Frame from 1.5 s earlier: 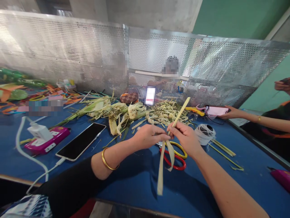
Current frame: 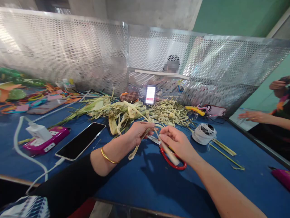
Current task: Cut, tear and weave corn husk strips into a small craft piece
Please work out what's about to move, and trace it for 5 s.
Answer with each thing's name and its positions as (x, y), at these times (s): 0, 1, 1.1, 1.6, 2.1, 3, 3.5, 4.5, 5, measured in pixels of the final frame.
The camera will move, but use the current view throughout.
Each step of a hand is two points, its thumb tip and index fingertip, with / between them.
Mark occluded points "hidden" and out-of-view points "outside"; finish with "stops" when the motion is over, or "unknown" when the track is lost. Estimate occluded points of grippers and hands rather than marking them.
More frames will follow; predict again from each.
woven corn husk strips: (153, 128) (164, 147) (163, 145) (154, 133) (153, 132) (162, 131) (159, 128) (164, 133) (155, 129)
left hand: (156, 126)/(155, 127) (173, 145)/(169, 153) (171, 141)/(168, 150) (155, 127)/(157, 130) (158, 128)/(158, 128) (162, 131)/(166, 131) (160, 127)/(158, 127) (170, 133)/(168, 139) (160, 126)/(158, 129)
right hand: (159, 138)/(160, 139) (165, 131)/(166, 136) (168, 129)/(167, 132) (158, 143)/(158, 146) (152, 147)/(147, 143) (167, 129)/(167, 134) (163, 131)/(163, 134) (167, 129)/(169, 136) (166, 131)/(166, 135)

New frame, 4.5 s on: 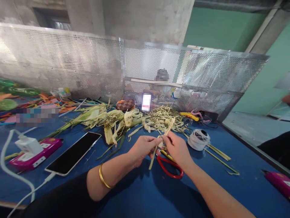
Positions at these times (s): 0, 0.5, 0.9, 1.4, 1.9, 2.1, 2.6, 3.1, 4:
woven corn husk strips: (160, 140) (151, 137) (152, 136) (154, 137) (157, 140) (158, 140) (157, 141) (158, 140) (160, 145)
left hand: (165, 140)/(164, 147) (156, 134)/(154, 137) (156, 134)/(155, 138) (159, 136)/(157, 141) (163, 140)/(161, 147) (162, 141)/(161, 148) (161, 141)/(159, 147) (161, 140)/(158, 142) (159, 148)/(158, 151)
right hand: (162, 136)/(165, 143) (162, 138)/(162, 142) (162, 137)/(160, 134) (160, 142)/(155, 140) (168, 130)/(163, 137) (166, 132)/(165, 141) (167, 134)/(166, 138) (162, 140)/(160, 143) (160, 142)/(162, 147)

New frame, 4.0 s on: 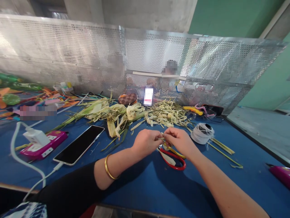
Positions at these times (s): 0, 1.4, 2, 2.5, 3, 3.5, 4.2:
woven corn husk strips: (163, 139) (161, 141) (159, 137) (156, 135) (156, 133) stops
left hand: (161, 141)/(161, 145) (166, 142)/(161, 148) (165, 138)/(162, 145) (164, 135)/(157, 139) (164, 132)/(161, 135) (164, 132)/(160, 133) (160, 130)/(158, 131)
right hand: (163, 135)/(164, 140) (166, 133)/(166, 138) (163, 136)/(160, 135) (152, 149)/(149, 148) (156, 141)/(155, 145) (152, 154)/(150, 157) (161, 137)/(167, 145)

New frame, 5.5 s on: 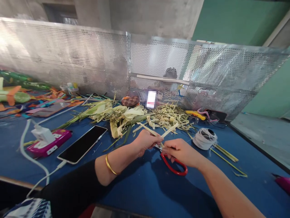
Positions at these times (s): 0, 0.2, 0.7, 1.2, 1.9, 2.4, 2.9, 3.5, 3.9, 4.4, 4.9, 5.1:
woven corn husk strips: (161, 140) (163, 147) (169, 150) (161, 134) (163, 135) (164, 139) (161, 137) (165, 141) (164, 142) (167, 146) (160, 135) (160, 135)
left hand: (163, 139)/(160, 142) (169, 152)/(165, 153) (174, 157)/(171, 163) (161, 130)/(165, 134) (167, 136)/(166, 138) (169, 138)/(166, 144) (167, 136)/(161, 141) (170, 141)/(164, 146) (168, 142)/(166, 148) (170, 154)/(169, 159) (164, 133)/(162, 138) (162, 133)/(161, 137)
right hand: (162, 149)/(168, 158) (167, 138)/(165, 139) (165, 135)/(171, 142) (167, 140)/(160, 137) (174, 130)/(172, 130) (167, 132)/(168, 141) (164, 141)/(172, 150) (169, 132)/(169, 137) (173, 129)/(174, 142) (164, 136)/(167, 145) (162, 140)/(165, 151) (165, 140)/(167, 146)

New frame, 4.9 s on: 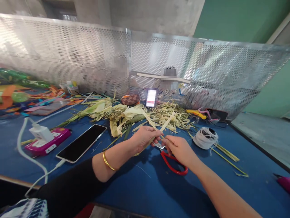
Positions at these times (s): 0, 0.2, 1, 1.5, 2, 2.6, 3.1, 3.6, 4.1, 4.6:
woven corn husk strips: (160, 134) (160, 134) (158, 132) (163, 136) (164, 136) (161, 135) (166, 143) (162, 134) (165, 128) (162, 132)
left hand: (164, 132)/(163, 137) (162, 132)/(161, 136) (165, 131)/(160, 133) (169, 135)/(167, 140) (169, 133)/(166, 140) (164, 131)/(162, 137) (172, 147)/(168, 152) (164, 129)/(164, 134) (161, 122)/(163, 126) (164, 131)/(166, 133)
right hand: (162, 139)/(165, 150) (165, 139)/(167, 146) (160, 140)/(166, 151) (169, 131)/(170, 136) (171, 130)/(171, 134) (161, 142)/(166, 148) (165, 135)/(167, 141) (163, 137)/(168, 146) (170, 132)/(172, 140) (169, 134)/(166, 132)

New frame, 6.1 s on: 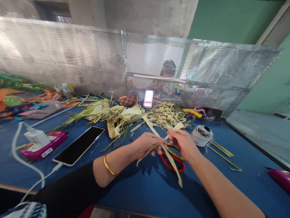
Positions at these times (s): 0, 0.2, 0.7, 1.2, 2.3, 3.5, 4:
woven corn husk strips: (162, 141) (161, 142) (163, 154) (152, 133) (162, 135) (163, 137) (160, 134)
left hand: (167, 140)/(167, 146) (164, 142)/(165, 147) (170, 153)/(170, 162) (152, 129)/(156, 129) (161, 138)/(166, 137) (168, 139)/(166, 144) (163, 135)/(162, 139)
right hand: (167, 130)/(167, 134) (179, 123)/(179, 124) (162, 133)/(161, 138) (156, 143)/(154, 144) (162, 133)/(165, 137) (166, 131)/(168, 139) (169, 129)/(168, 130)

